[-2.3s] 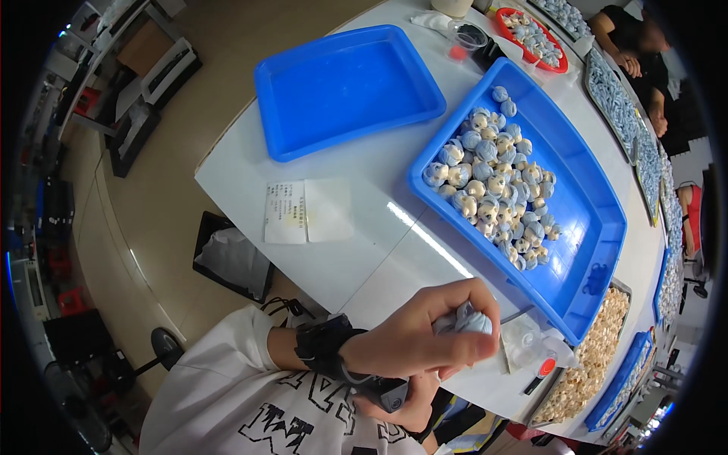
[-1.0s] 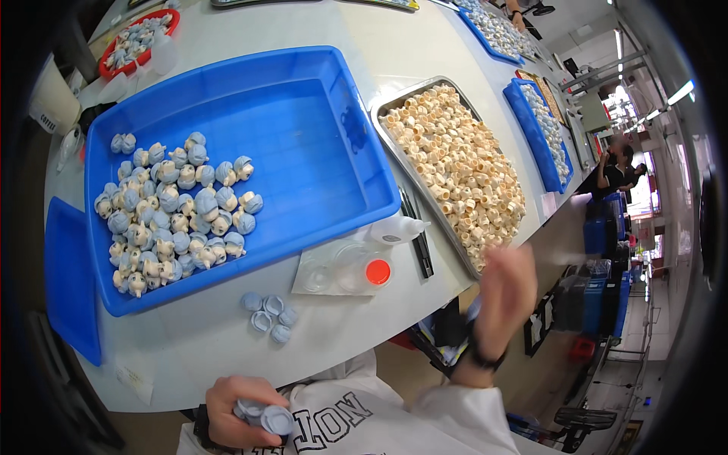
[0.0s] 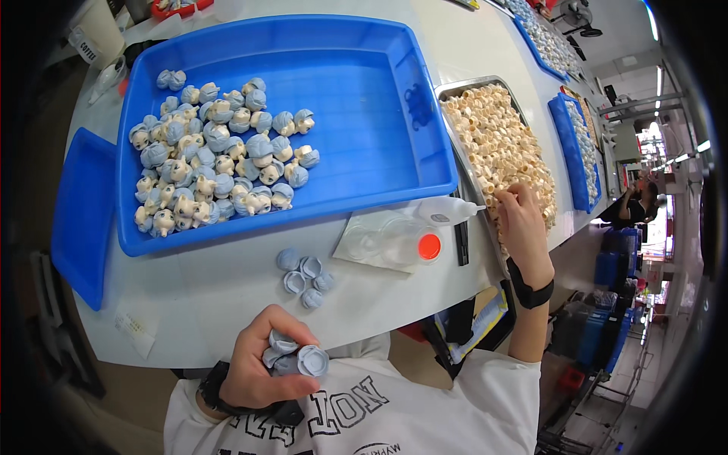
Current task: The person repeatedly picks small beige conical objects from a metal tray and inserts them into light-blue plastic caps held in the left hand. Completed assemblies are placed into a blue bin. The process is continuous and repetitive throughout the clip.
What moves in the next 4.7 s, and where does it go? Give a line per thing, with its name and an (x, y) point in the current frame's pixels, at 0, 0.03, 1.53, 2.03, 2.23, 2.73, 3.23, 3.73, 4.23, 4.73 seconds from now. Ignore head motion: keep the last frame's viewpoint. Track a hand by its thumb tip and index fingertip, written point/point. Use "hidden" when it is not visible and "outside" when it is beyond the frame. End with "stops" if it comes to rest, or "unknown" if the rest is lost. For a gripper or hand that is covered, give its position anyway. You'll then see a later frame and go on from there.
bunch of light-blue plastic caps: (295, 357) (294, 356) (292, 337) (310, 354) (310, 359) (305, 342) (287, 348) (240, 320) (291, 347) (307, 361)
small beige doll head: hidden hidden (440, 257) (396, 351) (362, 361) (347, 345) (311, 351) (224, 201) stops
small beige doll head: hidden hidden hidden hidden hidden hidden hidden hidden (536, 238) (347, 367)
left hand: (316, 389)/(303, 341) (316, 388)/(302, 340) (308, 368)/(302, 324) (341, 383)/(329, 334) (344, 388)/(333, 340) (319, 349)/(333, 337) (299, 369)/(308, 337) (201, 286)/(260, 293) (308, 362)/(324, 335) (333, 377)/(343, 354)
right hand: (506, 210)/(500, 197) (505, 210)/(500, 197) (441, 269)/(447, 251) (399, 353)/(403, 330) (364, 370)/(366, 347) (319, 362)/(333, 314) (312, 384)/(321, 304) (529, 200)/(531, 199) (535, 240)/(542, 235) (334, 384)/(333, 353)

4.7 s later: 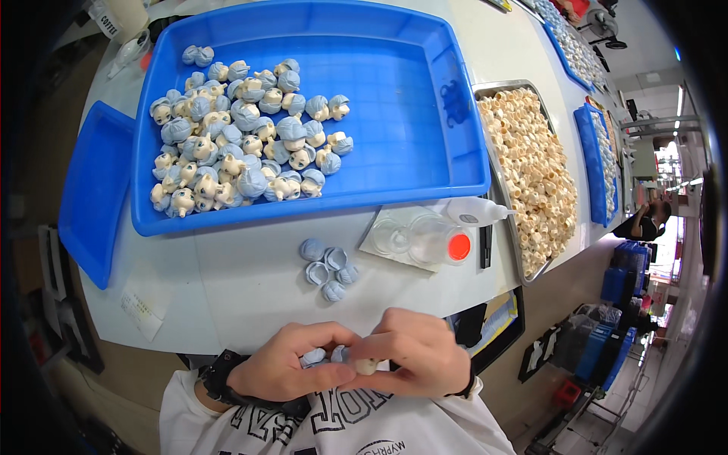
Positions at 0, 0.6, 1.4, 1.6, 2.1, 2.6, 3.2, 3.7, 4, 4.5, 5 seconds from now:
bunch of light-blue plastic caps: (324, 356) (320, 340) (315, 331) (319, 332) (317, 338) (302, 331) (316, 332) (330, 368) (294, 352) (289, 333) (305, 341)
small beige doll head: (366, 365) (483, 264) (469, 259) (469, 259) (377, 339) (359, 327) (375, 329) (375, 334) (318, 300) hidden hidden
left hand: (351, 375)/(362, 351) (333, 349)/(359, 323) (324, 339)/(350, 311) (331, 345)/(351, 308) (344, 352)/(362, 310) (342, 341)/(350, 305) (352, 338)/(355, 324) (354, 335)/(363, 351) (291, 314)/(337, 309) (293, 345)/(319, 310) (311, 313)/(336, 316)
right hand: (351, 381)/(354, 351) (484, 277)/(494, 246) (465, 268)/(481, 247) (463, 272)/(482, 251) (376, 345)/(384, 318) (359, 340)/(365, 299) (347, 348)/(363, 306) (345, 352)/(373, 321) (391, 378)/(407, 297) (537, 203)/(539, 193) (539, 242)/(556, 223)

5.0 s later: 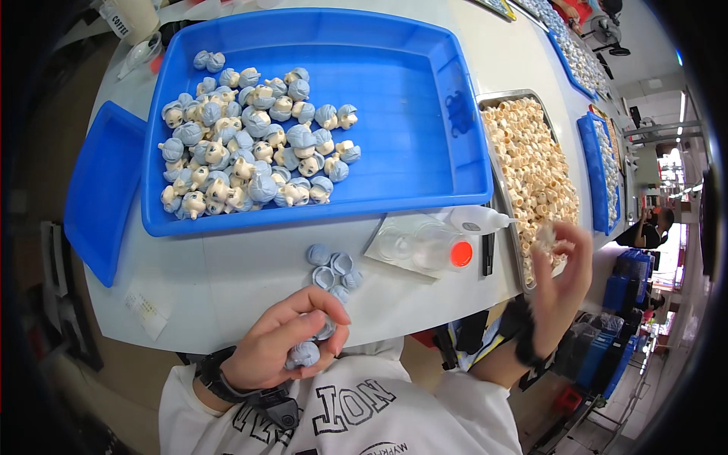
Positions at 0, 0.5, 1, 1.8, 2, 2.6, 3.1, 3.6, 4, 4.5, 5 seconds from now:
bunch of light-blue plastic caps: (311, 342) (320, 341) (317, 319) (314, 331) (318, 331) (325, 333) (337, 338) (322, 343) (327, 362) (324, 357) (302, 318)
small beige doll head: (546, 239) (509, 276) (448, 323) (470, 260) (468, 262) (446, 326) (384, 355) (362, 346) (356, 345) (361, 361) hidden
left hand: (317, 315)/(341, 318) (335, 354)/(350, 339) (326, 341)/(338, 293) (303, 326)/(338, 330) (305, 317)/(349, 314) (321, 321)/(356, 312) (339, 335)/(370, 326) (347, 340)/(372, 317) (335, 319)/(343, 364) (352, 362)/(370, 348) (302, 330)/(331, 286)
right hand: (539, 249)/(555, 229) (362, 365)/(350, 342) (426, 332)/(460, 303) (463, 269)/(479, 250) (462, 271)/(480, 256) (420, 336)/(458, 316) (367, 372)/(388, 341) (357, 364)/(363, 330) (335, 357)/(350, 316) (341, 379)/(352, 317) (538, 233)/(547, 218)

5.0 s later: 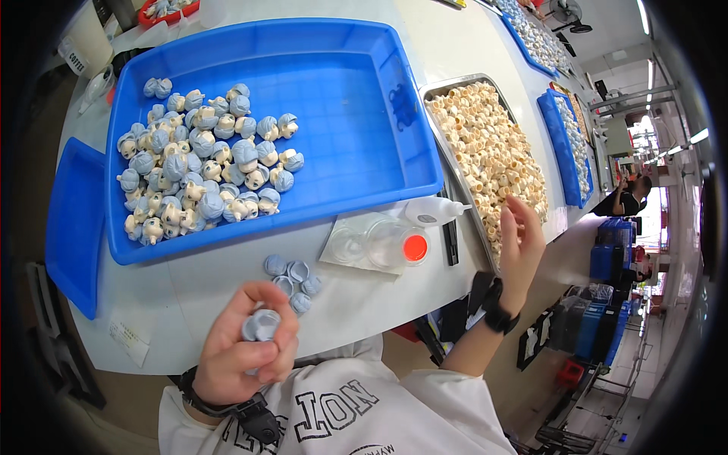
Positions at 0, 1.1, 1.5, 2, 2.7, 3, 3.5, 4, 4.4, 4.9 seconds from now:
bunch of light-blue plastic caps: (260, 326) (292, 361) (302, 365) (297, 363) (305, 364) (294, 354) (297, 352) (298, 372) (295, 368) (289, 361)
small beige doll head: hidden (335, 351) hidden hidden (423, 250) (426, 254) (430, 256) (374, 377) (350, 366) (337, 361)
left hand: (261, 338)/(285, 293) (338, 398)/(326, 367) (340, 384)/(333, 367) (300, 367)/(323, 367) (325, 379)/(335, 353) (308, 363)/(325, 341) (317, 369)/(317, 330) (340, 391)/(317, 366) (344, 383)/(328, 360) (346, 389)/(310, 313)
right hand: (501, 217)/(509, 201) (361, 357)/(362, 340) (352, 374)/(343, 356) (362, 371)/(349, 355) (427, 258)/(429, 238) (428, 265)/(434, 246) (431, 269)/(439, 250) (371, 385)/(377, 363) (355, 371)/(353, 350) (339, 395)/(323, 340)

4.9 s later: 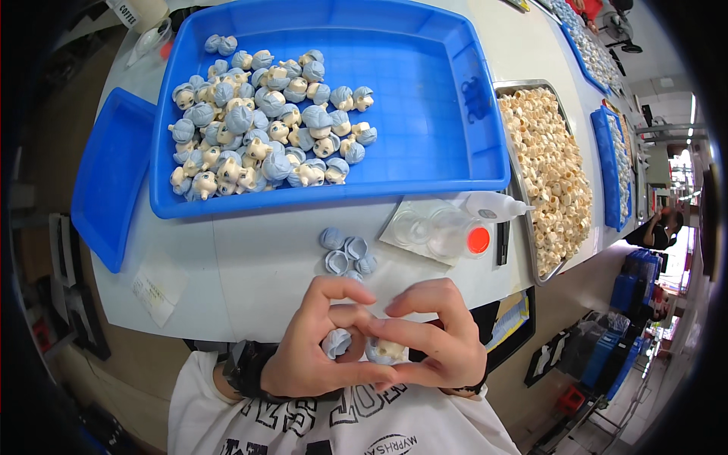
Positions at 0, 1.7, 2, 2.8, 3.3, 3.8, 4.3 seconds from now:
bunch of light-blue plastic caps: (337, 342) hidden hidden hidden (345, 323) (346, 323) (331, 321)
small beige doll head: hidden (555, 197) (468, 370) (368, 325) (513, 295) (487, 248) (487, 250)
left hand: (391, 378)/(368, 294) (350, 340)/(373, 347) (364, 347)/(386, 353) (352, 311)/(381, 316) (339, 319)/(366, 317) (343, 338)/(366, 307) (313, 325)/(340, 297)
right hand: (381, 383)/(380, 324) (547, 201)/(555, 194) (461, 359)/(465, 339) (372, 335)/(373, 309) (498, 304)/(522, 274) (489, 259)/(496, 237) (487, 261)/(495, 240)

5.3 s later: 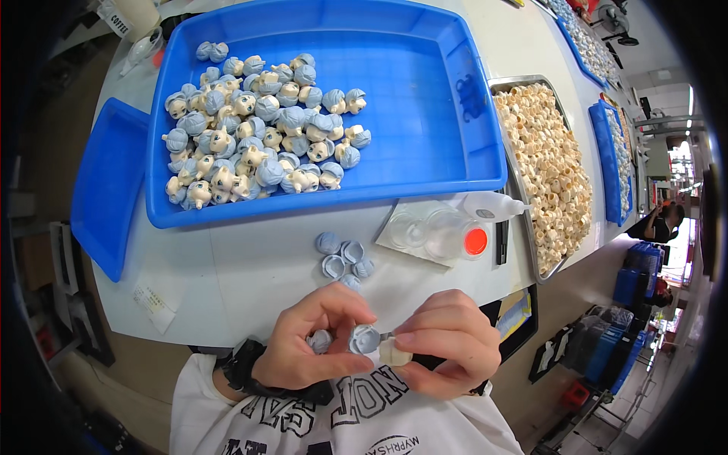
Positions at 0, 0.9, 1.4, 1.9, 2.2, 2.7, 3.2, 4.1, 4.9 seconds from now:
bunch of light-blue plastic caps: (339, 340) (326, 339) hidden hidden hidden (222, 294) (258, 318) (313, 349) (324, 311)
small beige doll head: (395, 353) (377, 336) (378, 321) (375, 323) (322, 275) (208, 145) hidden hidden hidden
left hand: (368, 368)/(367, 318) (376, 358)/(362, 288) (362, 327)/(370, 332) (363, 321)/(372, 328) (372, 348)/(372, 336) (189, 236)/(246, 220) (324, 338)/(337, 338) (339, 378)/(337, 355) (326, 331)/(350, 286)
right hand: (399, 357)/(403, 334) (369, 343)/(368, 307) (374, 335)/(378, 296) (368, 335)/(372, 300) (365, 353)/(368, 323) (433, 358)/(471, 312) (563, 191)/(572, 183) (345, 371)/(347, 357) (490, 281)/(517, 266)

